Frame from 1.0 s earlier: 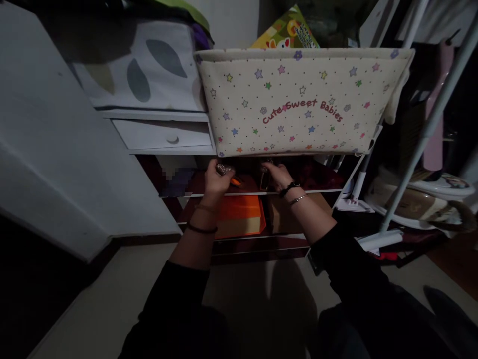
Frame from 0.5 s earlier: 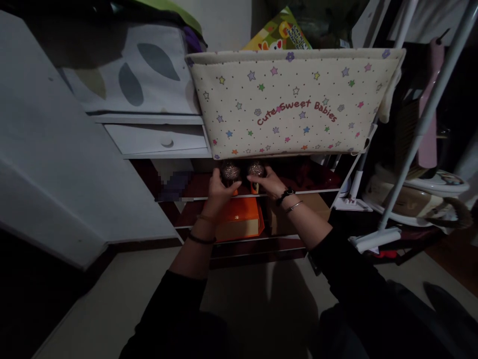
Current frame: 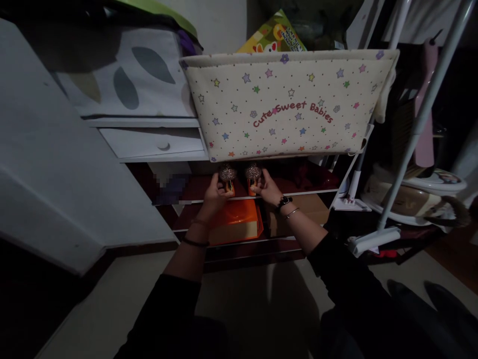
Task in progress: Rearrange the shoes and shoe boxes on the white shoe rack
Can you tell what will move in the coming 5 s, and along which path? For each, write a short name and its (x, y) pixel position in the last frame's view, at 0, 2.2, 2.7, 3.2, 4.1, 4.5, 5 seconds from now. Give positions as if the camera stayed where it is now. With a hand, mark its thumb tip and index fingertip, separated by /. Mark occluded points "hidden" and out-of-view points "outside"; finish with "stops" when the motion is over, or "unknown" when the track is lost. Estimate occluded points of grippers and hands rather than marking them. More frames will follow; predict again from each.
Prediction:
dark red high-heeled shoe: (300, 176) hidden hidden (284, 175) stops
dark red high-heeled shoe: (321, 177) hidden (302, 167) (301, 175) stops

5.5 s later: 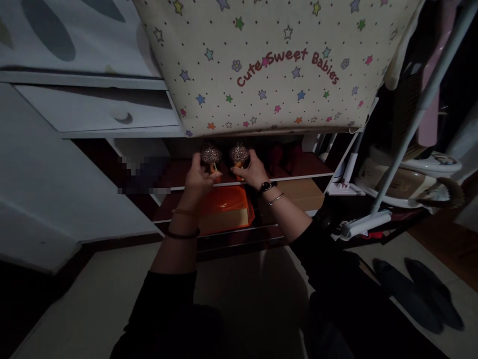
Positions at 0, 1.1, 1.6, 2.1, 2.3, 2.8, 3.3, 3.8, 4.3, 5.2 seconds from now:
left hand: (222, 174)/(207, 151) (219, 174)/(200, 150) (238, 204)/(227, 185) (263, 242)/(236, 184) (257, 252)/(227, 186) (253, 279)/(239, 206) (254, 280)/(238, 202) (256, 269)/(256, 224) (275, 249)/(261, 263) (264, 218)/(265, 213)
right hand: (230, 169)/(239, 154) (229, 171)/(242, 151) (275, 206)/(277, 190) (289, 226)/(297, 175) (301, 236)/(312, 174) (309, 253)/(326, 182) (308, 254)/(322, 184) (313, 247)/(298, 205) (272, 240)/(287, 252) (284, 219)/(284, 197)

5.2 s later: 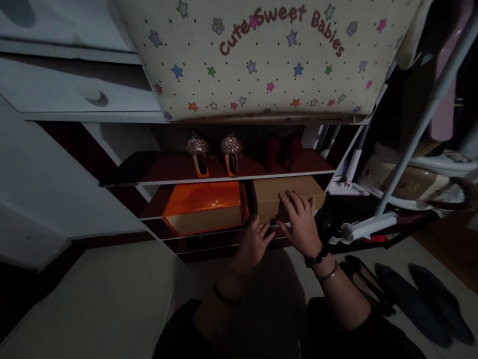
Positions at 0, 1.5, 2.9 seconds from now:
brown cardboard shoe box: (288, 197) (349, 260) (291, 203)
left hand: (258, 217)/(261, 212) (261, 239)/(268, 229) (207, 233)/(213, 228)
right hand: (280, 219)/(280, 195) (365, 318)/(395, 291) (299, 246)/(299, 242)

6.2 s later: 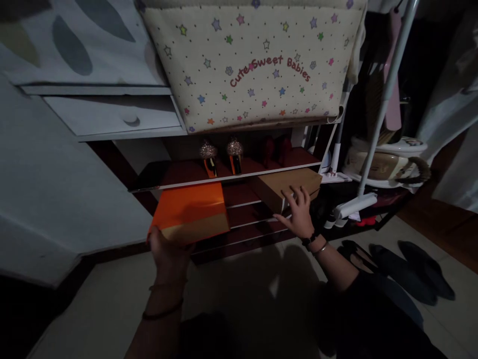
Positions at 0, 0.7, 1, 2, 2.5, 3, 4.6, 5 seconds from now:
glittery high-heeled shoe: (235, 152) (235, 152) (235, 152) (235, 152) (235, 152) (251, 153) (249, 157) (249, 157)
dark red high-heeled shoe: (268, 150) (268, 150) (268, 150) (273, 153) (278, 154) hidden (279, 156) (279, 156)
dark red high-heeled shoe: (285, 149) (285, 149) (285, 148) (306, 151) stops
brown cardboard shoe box: (290, 187) (287, 189) (280, 185) stops
orange shoe box: (190, 212) (180, 216) (180, 216) (199, 210) stops
left hand: (159, 224)/(169, 219) (137, 239)/(160, 232) (155, 236)/(168, 229) (224, 223)/(229, 228) (225, 227)/(229, 227) (221, 232)/(224, 227) (240, 229)/(246, 224) (260, 223)/(263, 221)
right hand: (278, 211)/(283, 192) (294, 180)/(292, 163) (284, 150)/(279, 141) (272, 151)/(275, 140) (270, 151)/(282, 147) (254, 155)/(263, 141) (250, 243)/(239, 241) (274, 214)/(266, 216)

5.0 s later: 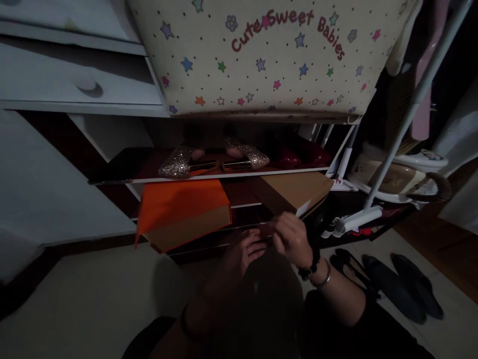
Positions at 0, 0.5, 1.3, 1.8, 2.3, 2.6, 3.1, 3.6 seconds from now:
glittery high-heeled shoe: (178, 163) (178, 163) (177, 163) (189, 162) stops
glittery high-heeled shoe: (250, 156) (250, 156) (250, 156) (250, 156) (237, 145) (248, 156) stops
left hand: (255, 234)/(258, 231) (252, 229)/(257, 228) (241, 229)/(247, 228) (242, 229)/(249, 229) (244, 231)/(249, 228) (246, 230)/(252, 228) (252, 230)/(256, 229) (254, 228)/(259, 229)
right hand: (274, 228)/(265, 229) (287, 166)/(286, 149) (203, 166)/(192, 164) (210, 160)/(203, 163) (243, 160)/(243, 142) (268, 179)/(271, 158) (290, 172)/(298, 154) (316, 166)/(320, 150)

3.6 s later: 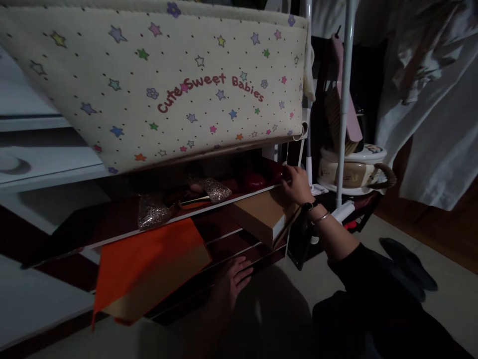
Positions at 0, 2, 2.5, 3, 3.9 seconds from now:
left hand: (238, 259)/(244, 257) (268, 314)/(264, 281) (262, 321)/(258, 281) (264, 316)/(259, 281) (188, 264)/(210, 308)

